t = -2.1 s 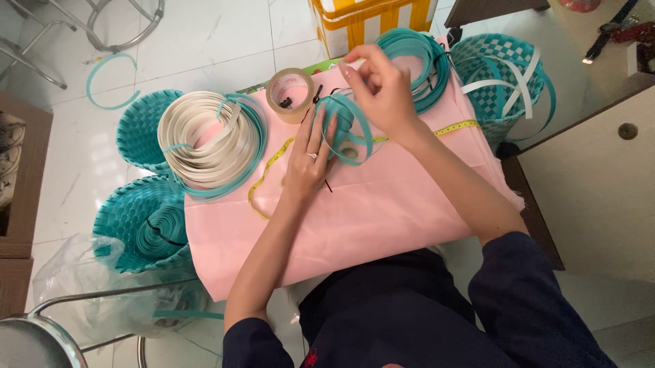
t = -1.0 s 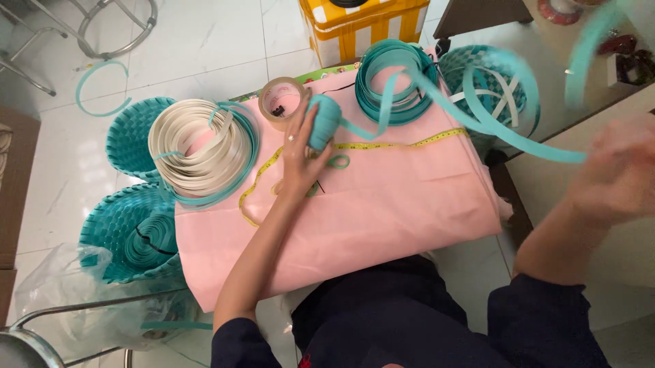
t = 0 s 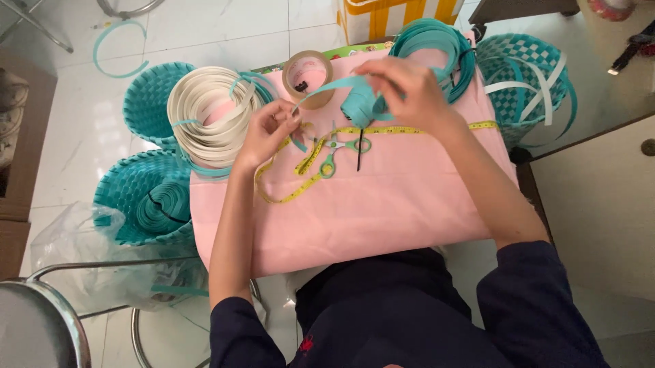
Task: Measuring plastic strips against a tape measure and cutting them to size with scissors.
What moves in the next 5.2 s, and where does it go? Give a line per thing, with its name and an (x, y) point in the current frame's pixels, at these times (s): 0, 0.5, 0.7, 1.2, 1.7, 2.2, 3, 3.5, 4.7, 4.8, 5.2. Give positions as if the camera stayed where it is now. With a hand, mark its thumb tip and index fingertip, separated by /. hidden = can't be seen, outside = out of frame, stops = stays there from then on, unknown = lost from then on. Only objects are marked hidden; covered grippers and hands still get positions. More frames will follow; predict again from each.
small roll of light teal plastic strip: (362, 103) (368, 101) (368, 101) (371, 97) stops
yellow tape measure: (353, 131) (353, 131) (317, 151) (330, 136) (341, 129) (341, 152) (342, 146) (338, 141) (330, 140) stops
left hand: (301, 120)/(298, 115) (293, 114)/(298, 123) (320, 126)/(322, 136) (320, 128)/(315, 112) (327, 131)/(316, 108) (329, 149)/(322, 117) (343, 151)/(345, 134) (333, 145)/(340, 133) (322, 125)/(318, 124) stops
right hand: (375, 74)/(358, 71) (311, 175)/(311, 170) (305, 196)/(307, 181) (353, 123)/(348, 117) (347, 129)/(340, 112) (342, 145)/(364, 147) (347, 138)/(375, 146) (350, 136)/(375, 144) (342, 146)/(361, 150) (344, 150)/(362, 152) (343, 145)/(346, 131)

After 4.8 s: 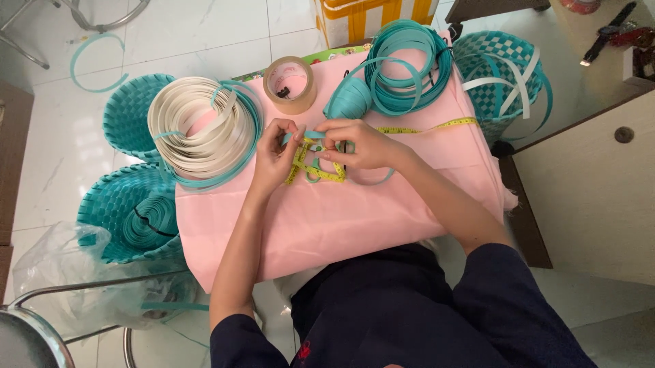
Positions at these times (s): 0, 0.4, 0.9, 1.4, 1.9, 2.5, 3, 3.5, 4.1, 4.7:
left hand: (299, 131)/(297, 132) (299, 129)/(295, 134) (296, 128)/(299, 132) (296, 129)/(293, 124) (301, 132)/(301, 120) (289, 125)/(273, 104) (302, 133)/(280, 107) (288, 123)/(259, 99) (287, 125)/(247, 99) (283, 127)/(218, 101)
right hand: (324, 154)/(342, 155) (324, 149)/(326, 135) (328, 133)/(318, 127) (322, 167)/(314, 131) (318, 149)/(314, 148) (317, 140)/(314, 128) (317, 143)/(315, 143) (318, 138)/(313, 131) (313, 154)/(318, 150) (319, 144)/(310, 133)

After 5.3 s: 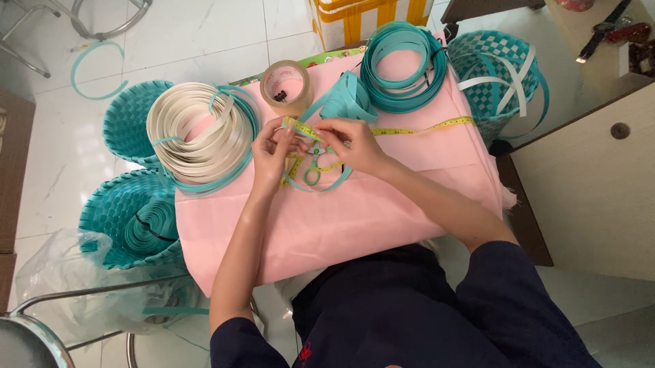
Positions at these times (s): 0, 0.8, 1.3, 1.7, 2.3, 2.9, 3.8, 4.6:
yellow tape measure: (305, 131) (303, 135) (301, 138) (289, 137) (300, 129) stops
left hand: (290, 129)/(293, 117) (285, 126)/(280, 116) (275, 126)/(266, 118) (226, 120)/(217, 115) (235, 120)/(229, 114) stops
right hand: (322, 132)/(314, 126) (318, 137)/(311, 130) (311, 153)/(307, 147) (319, 147)/(314, 152) (327, 137)/(321, 128) (324, 130)/(318, 121) (324, 138)/(321, 124) (323, 130)/(319, 123)

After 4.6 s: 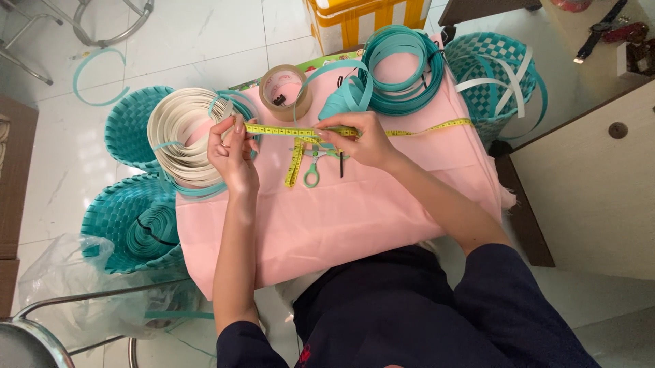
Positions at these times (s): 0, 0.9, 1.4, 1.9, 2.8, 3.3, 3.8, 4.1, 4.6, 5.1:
yellow tape measure: (301, 132) (302, 132) (311, 138) (330, 145) (308, 141) (308, 139) (315, 145) (319, 147) (309, 147) (319, 138)
left hand: (236, 126)/(231, 121) (237, 126)/(231, 123) (251, 120)/(227, 110) (307, 148)/(309, 145) (276, 139)/(277, 149) (278, 139)/(279, 145) (312, 150)/(313, 138) (308, 148)/(310, 151) (283, 144)/(287, 150) (278, 143)/(282, 149)
right hand: (321, 134)/(317, 127) (323, 134)/(320, 126) (321, 138)/(319, 133) (319, 150)/(314, 145) (334, 131)/(330, 127) (335, 126)/(334, 127) (321, 138)/(316, 140) (319, 141)/(314, 143) (333, 141)/(329, 138) (343, 137)/(339, 130)

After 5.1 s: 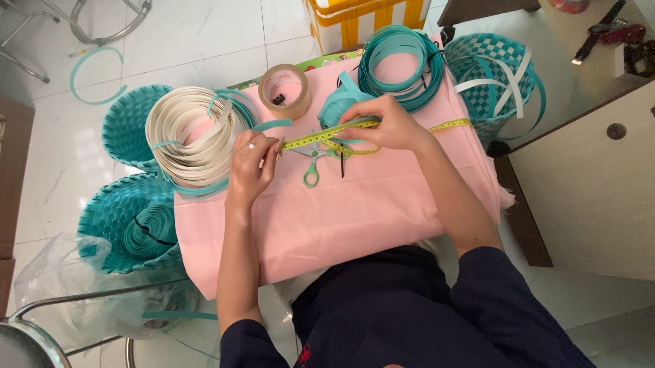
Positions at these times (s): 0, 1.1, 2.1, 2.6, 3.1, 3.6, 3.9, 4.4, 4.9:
yellow tape measure: (319, 136) (311, 145) (311, 147) (314, 141) (311, 146) (321, 150) (311, 143) (310, 136) (309, 137)
left hand: (279, 140)/(282, 146) (290, 140)/(300, 135) (284, 147)/(286, 158) (282, 143)/(285, 156) (287, 140)/(289, 124) (307, 155)/(310, 157) (282, 148)/(284, 156) (273, 141)/(274, 147) (274, 137)/(275, 145)
right hand: (343, 134)/(339, 127) (328, 140)/(325, 138) (336, 138)/(336, 140) (342, 129)/(337, 127) (327, 137)/(323, 137) (321, 150)/(319, 147) (338, 135)/(335, 130) (341, 128)/(340, 122) (338, 131)/(336, 126)

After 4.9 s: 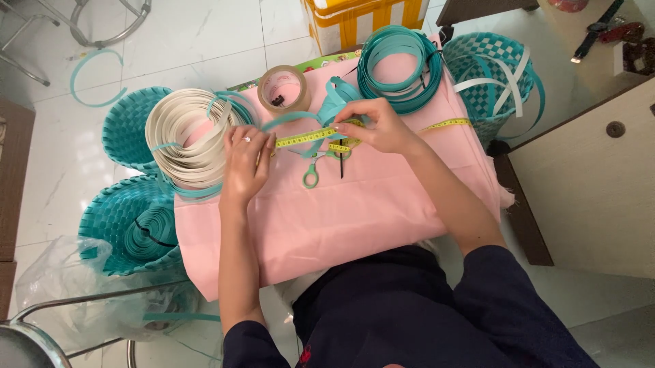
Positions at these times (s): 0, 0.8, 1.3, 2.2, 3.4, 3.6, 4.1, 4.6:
yellow tape measure: (307, 137) (312, 147) (316, 140) (310, 147) (310, 146) (311, 146) (311, 145) (321, 150)
left hand: (272, 137)/(273, 145) (290, 149)/(295, 153) (282, 144)/(288, 149) (285, 145)/(292, 144) (284, 150)/(283, 162) (284, 150)/(285, 161) (284, 147)/(287, 151) (307, 154)/(312, 157)
right hand: (337, 131)/(334, 126) (335, 141)/(333, 137) (345, 130)/(343, 128) (328, 140)/(327, 141) (335, 138)/(331, 134) (337, 134)/(333, 133) (333, 134)/(332, 134) (322, 146)/(319, 147)

